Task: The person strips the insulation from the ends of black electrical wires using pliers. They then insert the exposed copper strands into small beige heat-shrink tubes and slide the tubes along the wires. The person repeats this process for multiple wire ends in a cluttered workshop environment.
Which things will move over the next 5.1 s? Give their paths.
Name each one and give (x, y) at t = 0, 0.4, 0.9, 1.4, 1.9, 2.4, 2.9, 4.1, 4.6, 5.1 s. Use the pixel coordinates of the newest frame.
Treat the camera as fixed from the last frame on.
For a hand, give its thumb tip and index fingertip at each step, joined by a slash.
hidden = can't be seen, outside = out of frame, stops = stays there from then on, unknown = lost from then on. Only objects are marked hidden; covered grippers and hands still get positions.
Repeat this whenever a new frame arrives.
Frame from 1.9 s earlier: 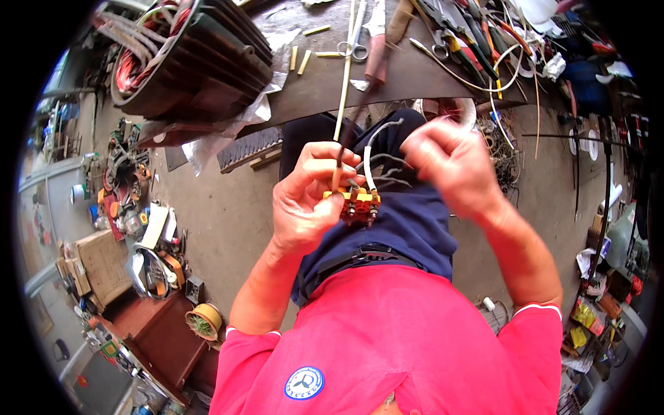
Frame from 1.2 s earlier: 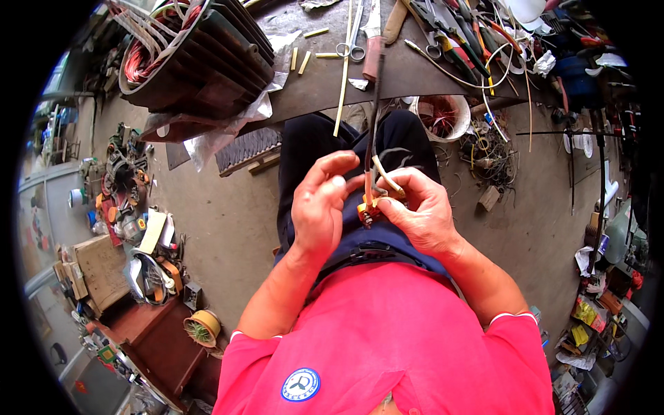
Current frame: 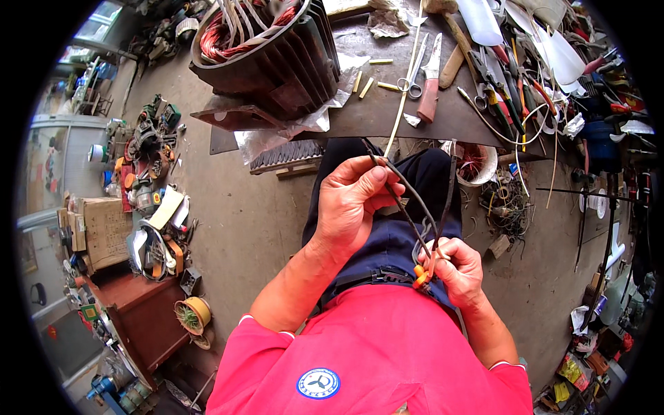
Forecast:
orange terminal block with black wires: (423, 272) (454, 260) (488, 153) (473, 117) (496, 199) (480, 223) (490, 235) (442, 195) (433, 220) (439, 171)
short beige sleeve tube: (388, 86) (388, 86) (388, 86) (388, 86) (388, 86) (388, 86) (391, 87) hidden (449, 207) (415, 193)
left hand: (376, 168)/(380, 159) (363, 173)/(372, 170) (378, 155)/(377, 156) (394, 119)/(387, 127) (477, 239)/(478, 234) (465, 246)/(449, 246) (383, 87)/(379, 79) (426, 231)/(425, 227) (419, 222)/(419, 221) (400, 195)/(409, 209)
right hand: (434, 262)/(435, 264) (467, 245)/(465, 248) (496, 135)/(493, 140) (465, 93)/(466, 101) (506, 208)/(511, 192) (465, 254)/(468, 246) (518, 233)/(516, 225) (429, 224)/(432, 220) (465, 183)/(455, 189) (447, 204)/(433, 192)

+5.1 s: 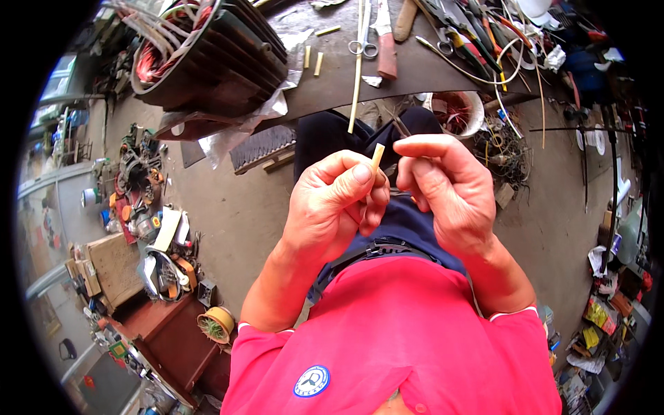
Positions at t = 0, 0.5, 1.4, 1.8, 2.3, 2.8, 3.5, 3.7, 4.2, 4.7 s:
orange terminal block with black wires: (399, 127) (398, 192) (402, 204) (403, 190) (398, 197) (399, 205) (402, 201) (414, 193) stops
short beige sleeve tube: (377, 158) (360, 183) (377, 200) (372, 194) (359, 183) (366, 233) (349, 209) (344, 241) (336, 228) (338, 204)
left hand: (359, 163)/(375, 177) (350, 192)/(350, 180) (392, 205)/(381, 186) (376, 205)/(372, 190) (360, 189)/(357, 175) (394, 212)/(385, 204) (388, 214)/(381, 216) (395, 221)/(389, 193) (396, 227)/(382, 199) (380, 210)/(382, 211)
right hand: (417, 161)/(398, 151) (419, 192)/(417, 181) (405, 193)/(402, 180) (418, 199)/(418, 187) (421, 201)/(417, 191) (409, 208)/(412, 204) (413, 215)/(418, 207) (421, 214)/(422, 207) (418, 213)/(418, 206) (413, 208)/(419, 206)

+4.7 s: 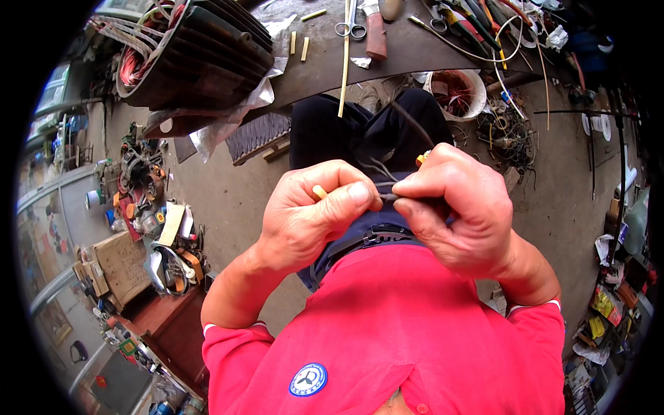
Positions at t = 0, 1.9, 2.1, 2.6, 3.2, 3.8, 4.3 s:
orange terminal block with black wires: (399, 174) (385, 187) (389, 182) (426, 161) (398, 172) (382, 177) (387, 183)
short beige sleeve tube: (320, 192) (372, 190) (373, 188) (372, 204) (372, 206) (369, 207) (367, 208)
left hand: (364, 197)/(369, 197) (363, 198)/(368, 194) (371, 198)/(371, 178) (374, 214)/(372, 211) (369, 213)/(369, 196) (359, 219)/(364, 206) (365, 220)/(361, 201)
right hand: (402, 194)/(407, 192) (402, 189)/(402, 184) (400, 191)/(404, 180) (403, 205)/(408, 204) (393, 213)/(401, 210) (387, 216)/(398, 214) (392, 211)/(401, 207)

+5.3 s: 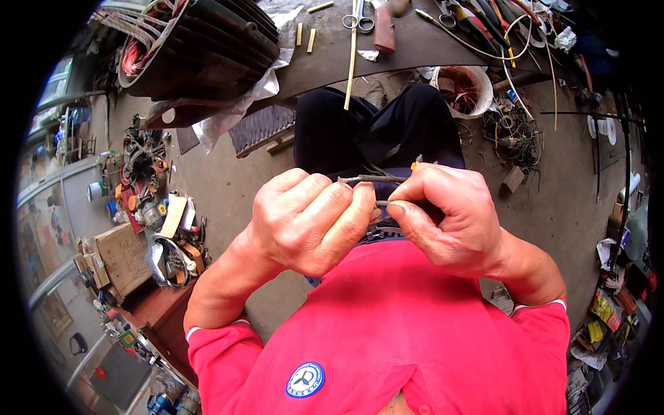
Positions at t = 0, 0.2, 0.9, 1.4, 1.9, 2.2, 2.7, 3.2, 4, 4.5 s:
orange terminal block with black wires: (394, 176) (386, 177) (357, 132) (409, 134) (389, 120) (389, 124) (385, 135) (373, 135) (343, 154) (372, 197)
pliers with yellow and dark green handles: (463, 15) (463, 15) (463, 15) (461, 4) (504, 11) (442, 122) (428, 165) (414, 173) (517, 140) (481, 10)
left hand: (360, 206)/(363, 185) (358, 205)/(357, 183) (426, 165)/(427, 149) (393, 143)/(401, 162) (371, 125)/(396, 125) (385, 137)/(392, 121) (398, 180)/(405, 159) (398, 181)/(407, 168) (409, 179)/(375, 180) (366, 166)/(388, 172)
right hand: (392, 209)/(404, 206) (395, 203)/(405, 203) (418, 149)/(410, 133) (473, 30)/(478, 16) (493, 30)/(495, 25) (473, 191)/(462, 169) (462, 206)/(446, 171) (448, 214)/(443, 195) (477, 167)/(477, 144) (486, 23)/(490, 4)

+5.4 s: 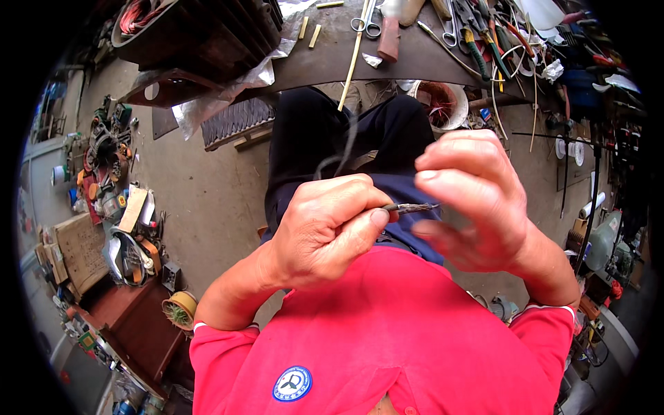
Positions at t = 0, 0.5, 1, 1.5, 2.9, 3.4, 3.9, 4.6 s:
orange terminal block with black wires: (392, 209) (304, 173) (307, 164) (332, 173) (333, 125) (345, 145) (368, 176) (345, 178)
short beige sleeve tube: hidden hidden hidden hidden hidden hidden (413, 167) (393, 188)
left hand: (374, 215)/(383, 211) (375, 206)/(382, 205) (380, 203)/(387, 202) (381, 208)/(389, 205) (323, 139)/(353, 143) (335, 154)/(360, 149) (383, 197)/(376, 173) (375, 197)/(368, 185)
right hand: (425, 208)/(431, 185) (432, 187)/(430, 174) (422, 177)/(432, 203) (412, 174)/(431, 193) (341, 184)/(349, 170) (361, 198)/(370, 198) (417, 168)/(411, 152) (389, 196)/(391, 181)

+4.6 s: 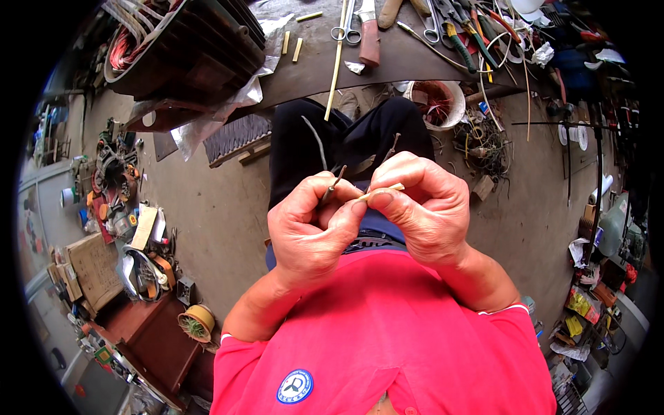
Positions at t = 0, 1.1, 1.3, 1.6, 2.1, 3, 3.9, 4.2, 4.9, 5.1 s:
orange terminal block with black wires: (332, 187) (323, 179) (321, 168) (367, 188) (373, 192) (361, 177) (326, 187) (354, 178) (319, 189) (316, 188)
short beige sleeve tube: (378, 193) (400, 175) (396, 176) (405, 169) (409, 181) hidden hidden (416, 192) stops
left hand: (362, 203)/(354, 192) (362, 205)/(378, 197) (361, 207)/(380, 176) (364, 201)/(369, 165) (367, 207)/(366, 201) (379, 208)/(370, 201) (382, 210)/(389, 206) (383, 209)/(390, 195) (372, 215)/(389, 206) (377, 209)/(387, 198)
right hand: (373, 201)/(374, 187) (401, 169)/(397, 165) (390, 173)/(395, 166) (397, 173)/(401, 163) (400, 185)/(405, 178) (398, 196)/(390, 189) (412, 198)/(409, 197) (447, 168)/(431, 157) (413, 201)/(410, 201) (429, 173)/(427, 172)

